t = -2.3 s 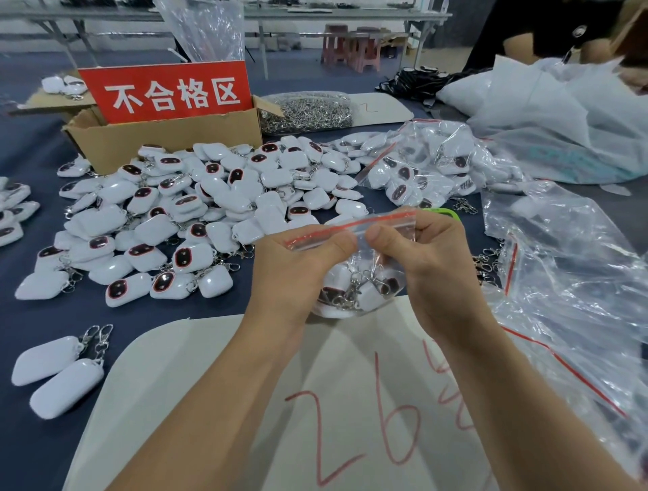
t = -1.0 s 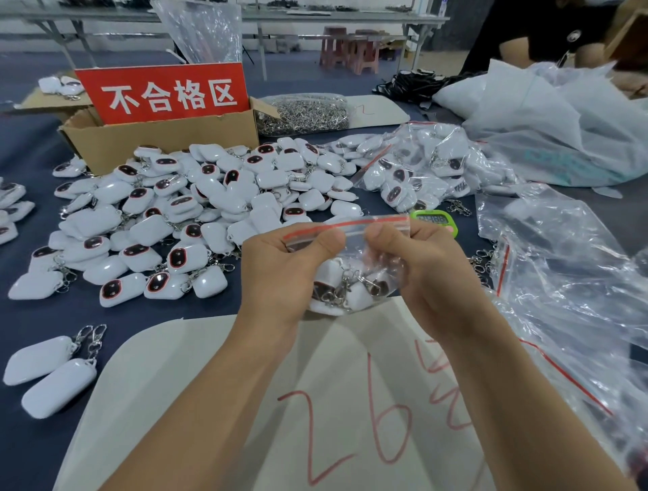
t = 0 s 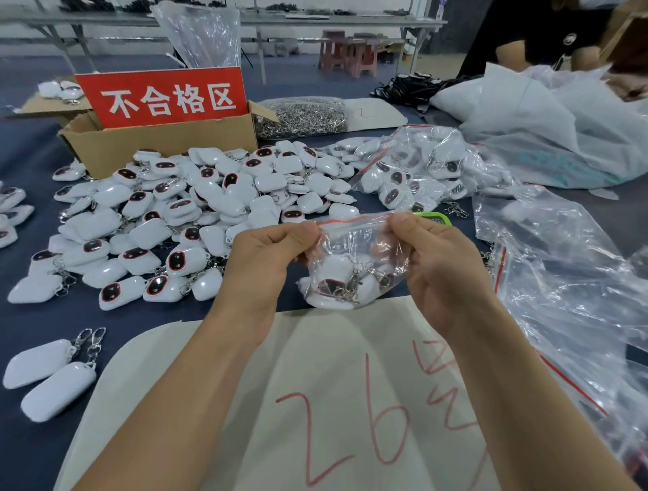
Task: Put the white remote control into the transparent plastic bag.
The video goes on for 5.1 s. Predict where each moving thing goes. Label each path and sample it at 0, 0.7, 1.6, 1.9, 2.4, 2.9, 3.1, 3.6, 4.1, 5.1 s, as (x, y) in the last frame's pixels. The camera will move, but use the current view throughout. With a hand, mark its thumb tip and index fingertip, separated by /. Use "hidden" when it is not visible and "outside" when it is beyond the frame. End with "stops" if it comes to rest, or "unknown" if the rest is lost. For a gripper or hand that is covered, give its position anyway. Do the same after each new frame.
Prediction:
clear zip bag filled with remotes: (352, 263) (344, 264) (362, 242) (372, 194) (415, 161) stops
clear zip bag with red seal: (545, 281) (545, 281) (545, 281) (545, 281) (545, 281) (545, 281) (537, 291) (417, 219) (328, 207) (291, 224)
empty clear zip bag: hidden hidden hidden hidden hidden hidden hidden hidden (419, 273) (492, 287)
left hand: (318, 224)/(330, 233) (335, 233)/(335, 226) (374, 237)/(377, 226) (369, 154)/(370, 170) (407, 181)/(399, 152) (466, 290)/(489, 274) (454, 305)/(479, 289) (397, 241)/(412, 253) (293, 238)/(315, 255) (374, 277)/(390, 221)
right hand: (388, 219)/(374, 229) (352, 234)/(337, 247) (406, 181)/(387, 198) (383, 201)/(382, 194) (436, 171)/(428, 138) (488, 317)/(488, 274) (511, 295)/(493, 285) (414, 269)/(418, 239) (374, 291)/(393, 247) (357, 248)/(355, 247)

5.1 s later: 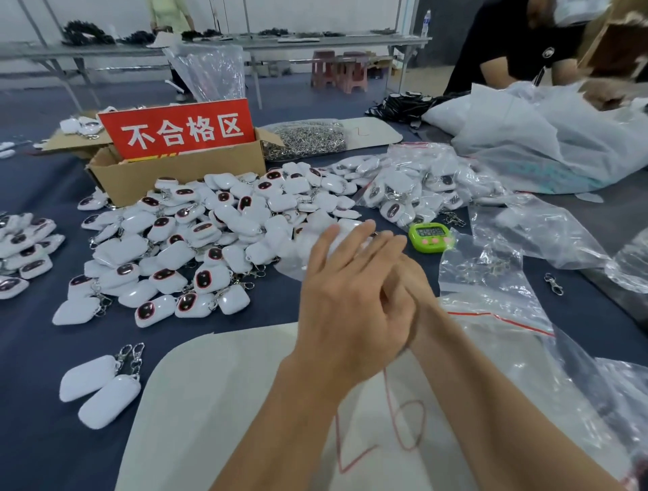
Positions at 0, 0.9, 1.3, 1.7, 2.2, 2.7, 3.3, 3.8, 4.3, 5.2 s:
clear zip bag with red seal: (309, 243) (189, 226) (238, 289) (239, 300) stops
white keychain remote: (343, 244) (343, 244) (337, 246) (384, 253) (352, 258) (361, 258) (357, 260) (356, 260) (364, 256) (366, 257)
left hand: (386, 286)/(397, 236) (276, 250)/(284, 166) (272, 301)/(278, 226) (369, 288)/(380, 250) (342, 251)/(357, 234) (355, 269)/(368, 240) (354, 259)/(367, 246) (355, 259)/(364, 245) (358, 254)/(361, 245) (364, 251)/(379, 272)
right hand: (366, 260)/(366, 260) (352, 258)/(348, 254) (335, 265)/(333, 240) (398, 248)/(388, 257) (363, 288)/(351, 273) (363, 263)/(349, 258) (359, 270)/(344, 262) (353, 279)/(343, 264) (364, 269)/(360, 246) (377, 234)/(377, 262)

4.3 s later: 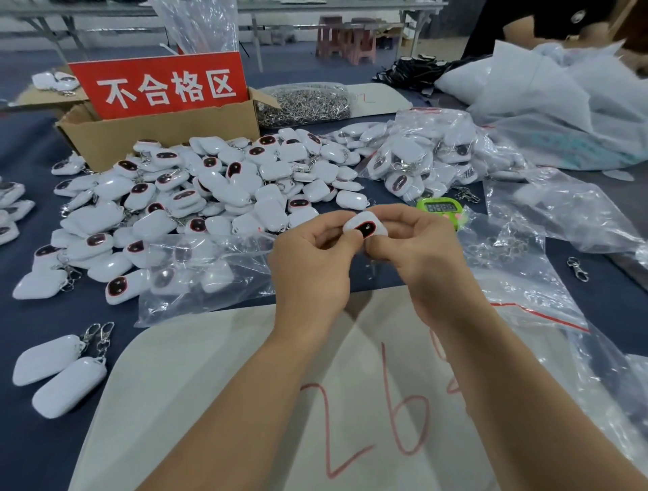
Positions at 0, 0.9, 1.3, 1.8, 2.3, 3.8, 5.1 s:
clear zip bag with red seal: (209, 276) (209, 276) (209, 276) (209, 276) (209, 276) (203, 175) (184, 271)
white keychain remote: (364, 229) (368, 229) (365, 228) (354, 239) (362, 223) hidden (172, 306)
white keychain remote: (303, 218) (303, 218) (303, 218) (303, 218) (303, 218) (303, 218) (318, 222)
left hand: (358, 227)/(362, 217) (365, 222)/(382, 247) (357, 221)/(373, 224) (334, 208)/(335, 266) (305, 253)/(284, 208) (161, 174)/(153, 126) (301, 218)/(301, 212)
right hand: (364, 245)/(361, 219) (382, 204)/(380, 236) (375, 213)/(369, 240) (360, 223)/(357, 255) (375, 212)/(363, 235) (317, 251)/(316, 206) (321, 238)/(325, 219)

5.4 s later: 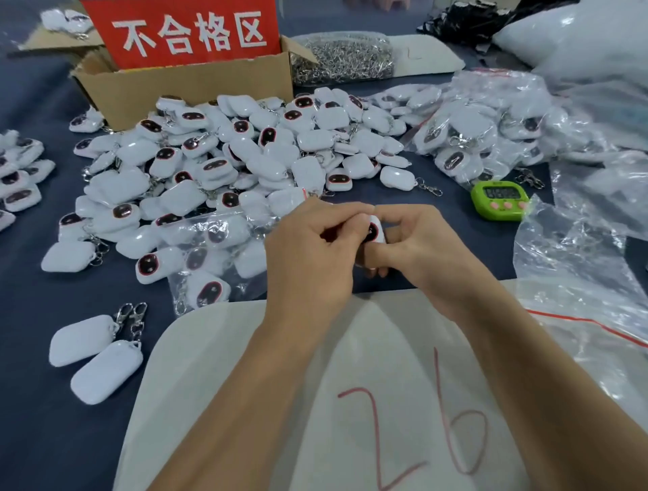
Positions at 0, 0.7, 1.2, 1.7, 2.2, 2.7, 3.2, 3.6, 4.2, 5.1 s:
clear zip bag with red seal: (223, 255) (223, 255) (223, 255) (223, 255) (223, 255) (223, 255) (223, 255) (223, 255) (223, 255) (235, 250)
white keychain remote: (208, 291) (208, 291) (208, 291) (208, 291) (208, 291) (208, 291) (208, 291) (208, 291) (208, 291) (232, 291)
white keychain remote: (372, 231) (364, 222) (371, 221) (364, 221) (369, 218) (361, 211) (370, 208) (363, 221) (359, 206) hidden
left hand: (357, 215)/(373, 202) (342, 202)/(363, 188) (359, 208)/(380, 194) (350, 205)/(372, 199) (358, 211)/(382, 209) (343, 212)/(345, 197) (343, 218)/(353, 191) (344, 228)/(364, 182) (361, 212)/(358, 213) (327, 214)/(336, 156)
right hand: (365, 256)/(349, 242) (367, 230)/(340, 222) (373, 225)/(345, 220) (364, 233)/(336, 227) (370, 245)/(344, 233) (368, 225)/(359, 206) (373, 206)/(370, 193) (367, 212)/(357, 198) (372, 193)/(371, 226) (336, 232)/(320, 244)

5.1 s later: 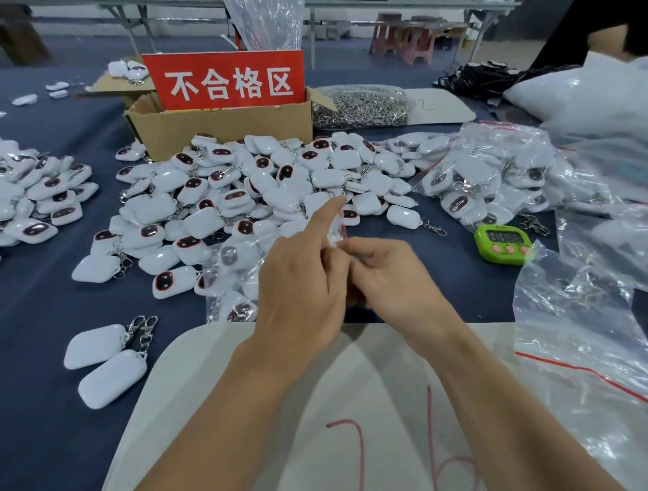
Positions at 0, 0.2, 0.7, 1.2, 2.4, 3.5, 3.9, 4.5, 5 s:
white keychain remote: hidden (337, 249) (374, 259) (373, 229) (363, 246) (361, 246) (373, 232) (372, 241) (360, 237)
left hand: (329, 244)/(341, 193) (290, 230)/(297, 179) (322, 239)/(327, 199) (371, 237)/(359, 229) (363, 233)/(367, 214) (345, 230)/(351, 204) (357, 232)/(367, 233) (370, 256)/(361, 207) (348, 218)/(349, 252)
right hand: (338, 261)/(322, 272) (361, 242)/(342, 226) (364, 258)/(371, 251) (380, 239)/(372, 226) (366, 246)/(348, 249) (351, 260)/(343, 246) (383, 229)/(391, 223) (381, 229)/(385, 224) (369, 236)/(363, 236)

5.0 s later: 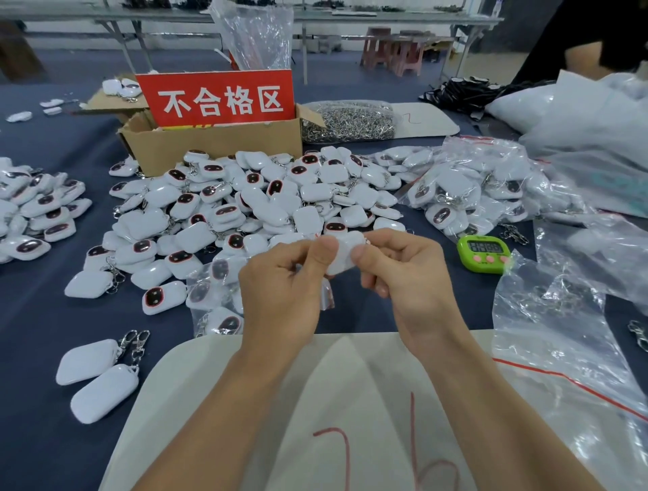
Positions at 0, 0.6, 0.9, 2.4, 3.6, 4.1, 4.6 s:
clear zip bag with red seal: (221, 291) (221, 291) (221, 291) (285, 233) (229, 280) stops
white keychain remote: (344, 251) (341, 244) (369, 249) hidden hidden hidden hidden
white keychain remote: hidden hidden hidden hidden (356, 253) (344, 256) (342, 260)
left hand: (331, 234)/(334, 265) (343, 245)/(346, 226) (348, 266)/(315, 217) (301, 236)/(305, 186) (337, 264)/(342, 238) (335, 258)/(342, 237) (340, 250)/(357, 246)
right hand: (353, 250)/(347, 250) (359, 246)/(342, 238) (378, 229)/(375, 262) (304, 273)/(300, 262) (359, 258)/(351, 256) (351, 260)/(342, 254) (349, 259)/(341, 256)

